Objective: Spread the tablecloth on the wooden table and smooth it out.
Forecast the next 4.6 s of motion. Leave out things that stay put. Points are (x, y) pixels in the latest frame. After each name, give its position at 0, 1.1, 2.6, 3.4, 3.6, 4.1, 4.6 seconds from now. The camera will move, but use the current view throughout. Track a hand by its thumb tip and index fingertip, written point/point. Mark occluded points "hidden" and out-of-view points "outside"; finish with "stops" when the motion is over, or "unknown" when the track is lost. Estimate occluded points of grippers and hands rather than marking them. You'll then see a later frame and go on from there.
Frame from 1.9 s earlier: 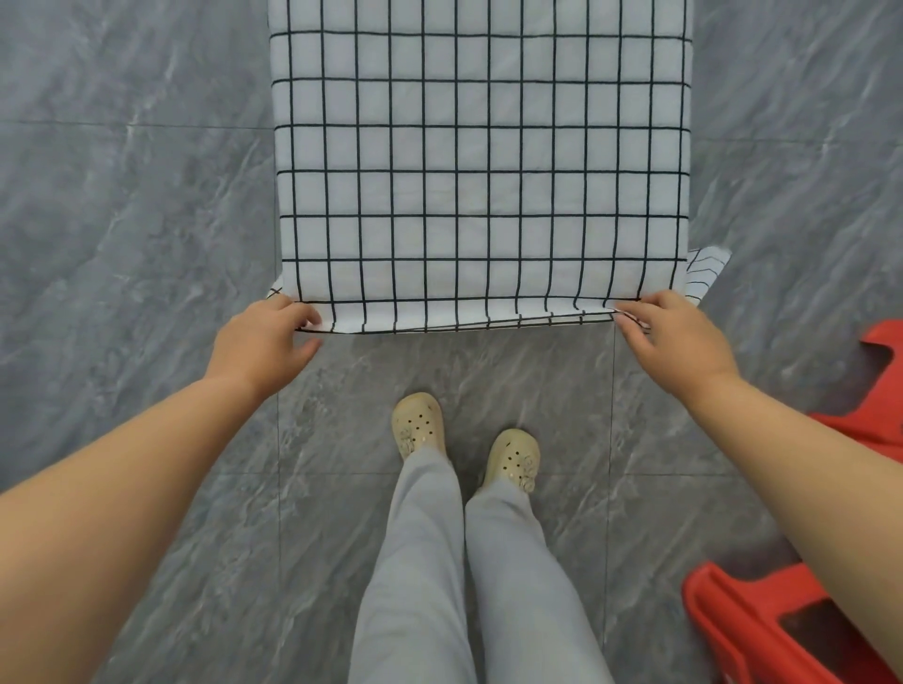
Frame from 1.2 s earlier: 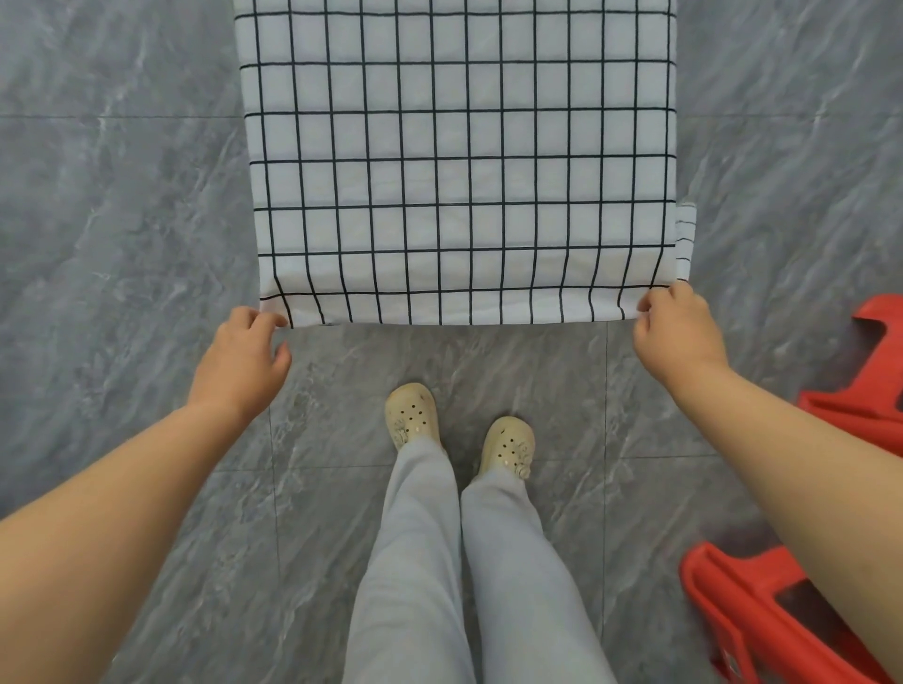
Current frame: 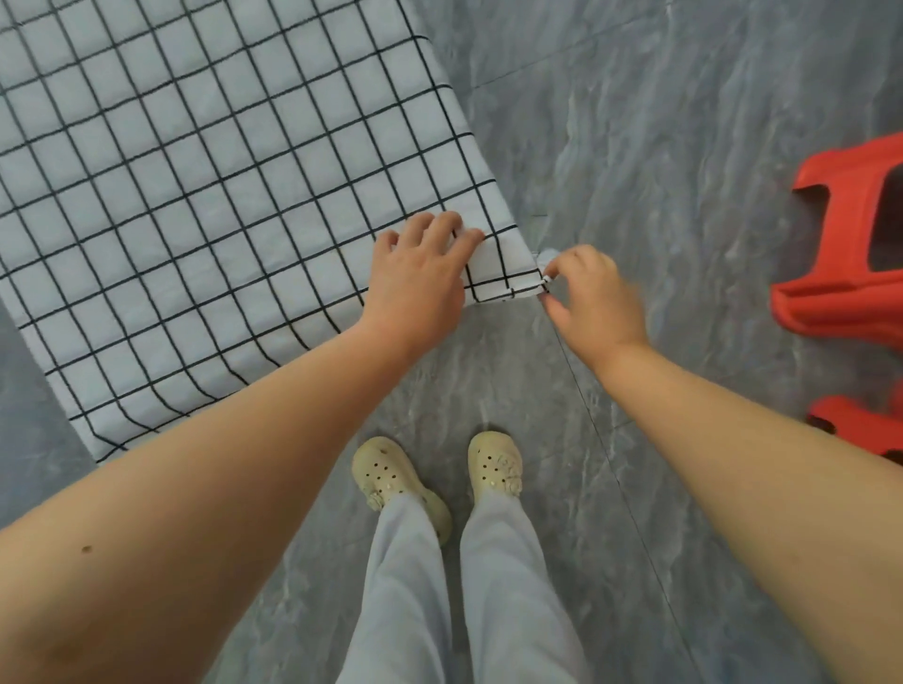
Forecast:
white checked tablecloth: (233, 190) (265, 192) (335, 171) (305, 124) (308, 149) (308, 196) (301, 193)
left hand: (446, 276)/(468, 230) (463, 290)/(472, 223) (104, 466)/(110, 468) (98, 284)/(63, 247) (102, 212)/(41, 133) (167, 74)/outside (161, 65)/outside
right hand: (546, 291)/(551, 278) (596, 295)/(584, 282) (136, 426)/(97, 403) (168, 273)/(153, 194) (190, 187)/(176, 91) (243, 12)/outside (239, 6)/outside

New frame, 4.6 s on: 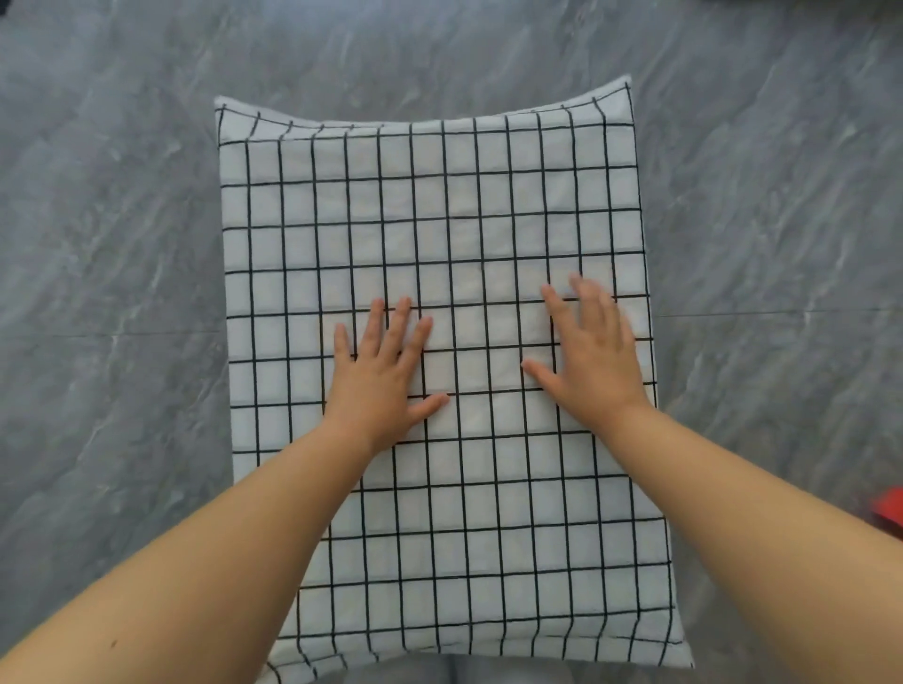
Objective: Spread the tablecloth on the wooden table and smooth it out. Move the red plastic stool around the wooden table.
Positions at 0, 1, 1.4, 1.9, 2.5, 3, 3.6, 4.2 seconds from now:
white checked tablecloth: (449, 374) (521, 226) stops
plain red plastic stool: (890, 508) (890, 508) (890, 508) (890, 508) outside outside outside outside
left hand: (449, 387)/(422, 308) outside outside outside outside outside outside outside
right hand: (524, 358)/(548, 286) outside outside outside outside outside outside outside

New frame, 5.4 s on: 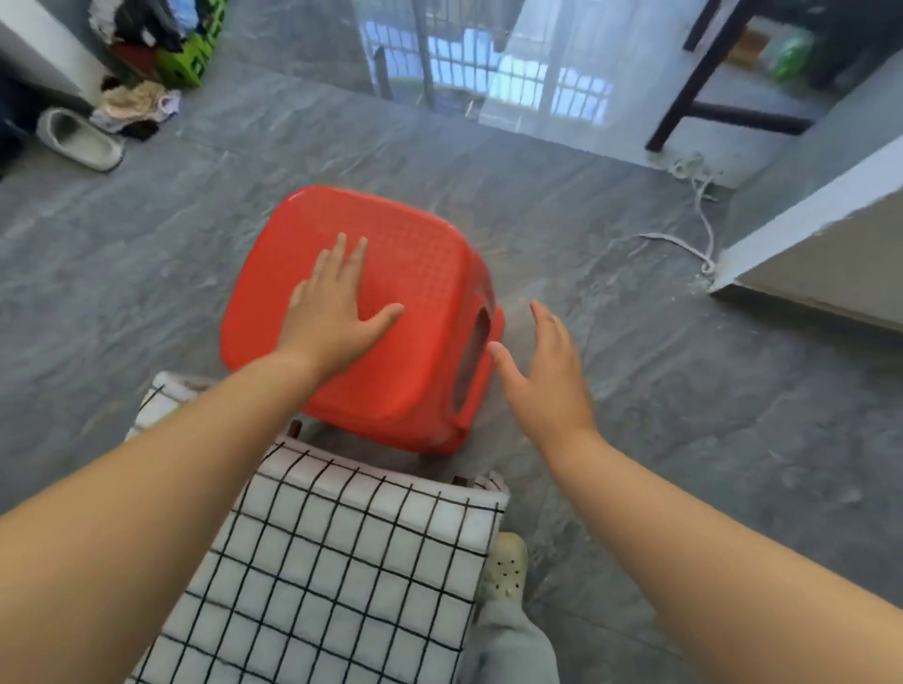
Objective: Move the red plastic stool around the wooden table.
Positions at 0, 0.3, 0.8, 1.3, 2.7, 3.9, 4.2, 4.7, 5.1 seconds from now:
plain red plastic stool: outside outside outside outside outside outside outside (580, 654) (569, 621)
left hand: (399, 305)/(358, 233) (767, 403)/(760, 290) outside unknown
right hand: (492, 340)/(535, 297) outside outside unknown

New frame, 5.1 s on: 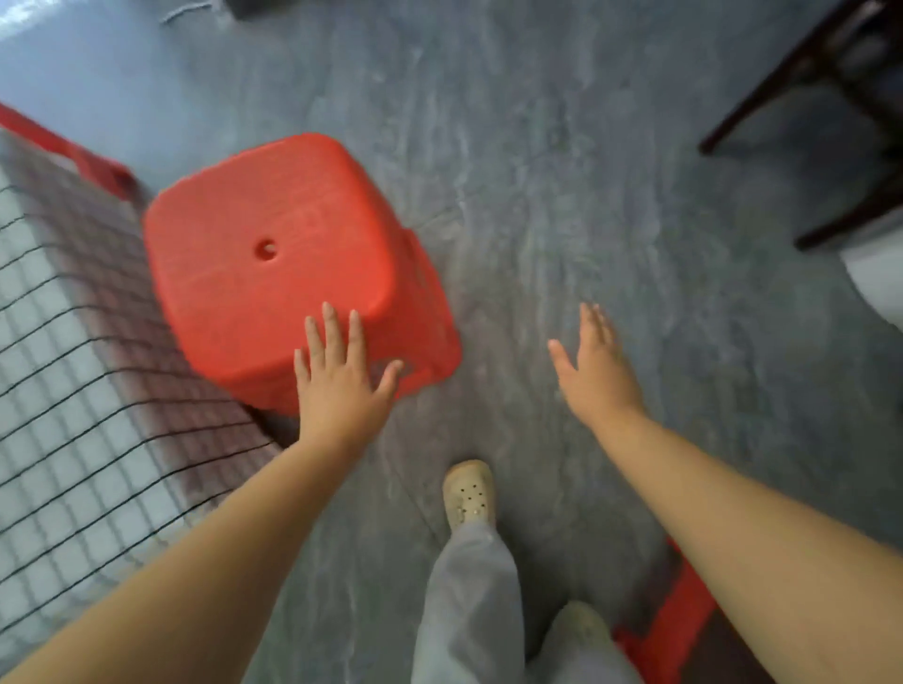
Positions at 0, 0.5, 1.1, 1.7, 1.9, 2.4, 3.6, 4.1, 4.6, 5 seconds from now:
plain red plastic stool: (674, 623) (674, 623) outside outside outside hidden hidden outside outside outside
left hand: (396, 359)/(351, 309) outside outside outside unknown
right hand: (554, 338)/(589, 301) outside outside outside unknown

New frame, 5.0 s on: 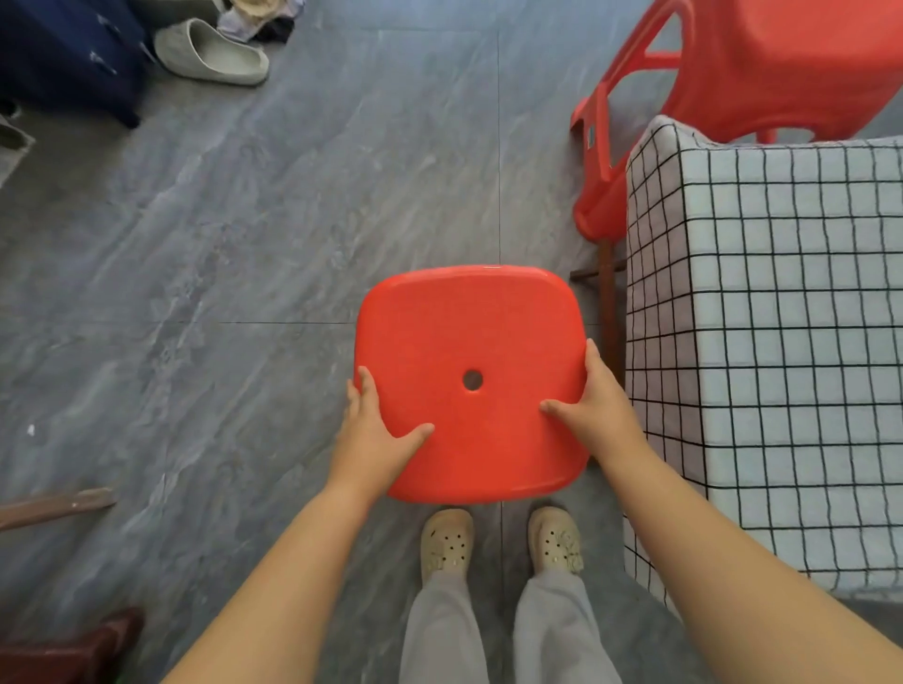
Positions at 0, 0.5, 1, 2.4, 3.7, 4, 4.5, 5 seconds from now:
plain red plastic stool: (473, 384) (504, 437) stops
left hand: (431, 422)/(356, 363) (734, 455)/(650, 209) unknown
right hand: (538, 404)/(588, 336) outside unknown

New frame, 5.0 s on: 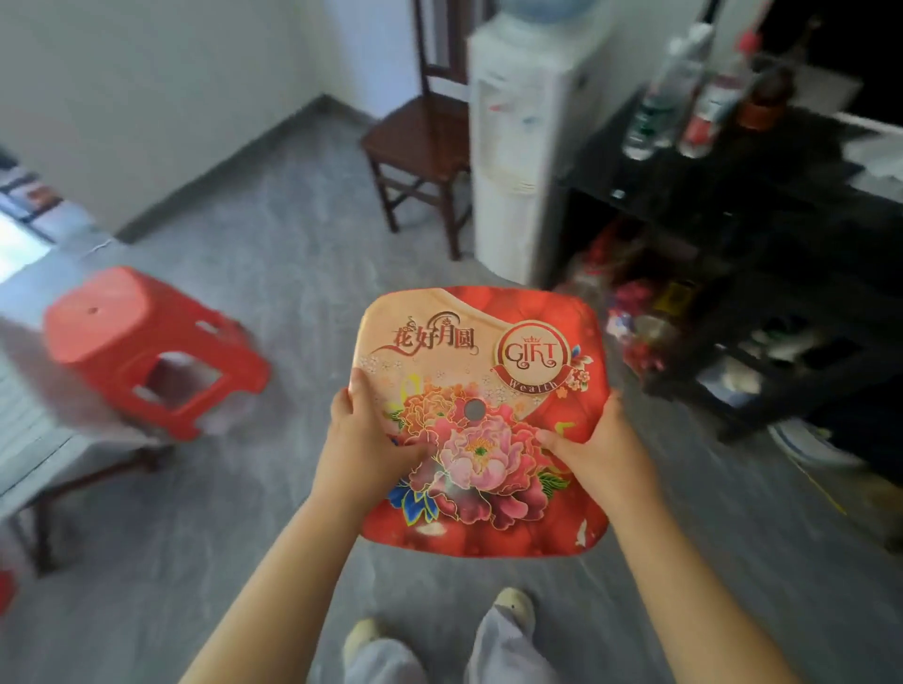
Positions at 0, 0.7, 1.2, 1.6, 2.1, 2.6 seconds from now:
red plastic stool with floral seat: (477, 419) (155, 634) outside (117, 621) (202, 569) (212, 568)
left hand: (432, 445)/(361, 361) outside outside outside outside outside
right hand: (530, 428)/(598, 389) outside outside outside outside/(6, 544) (10, 585)/(51, 532)

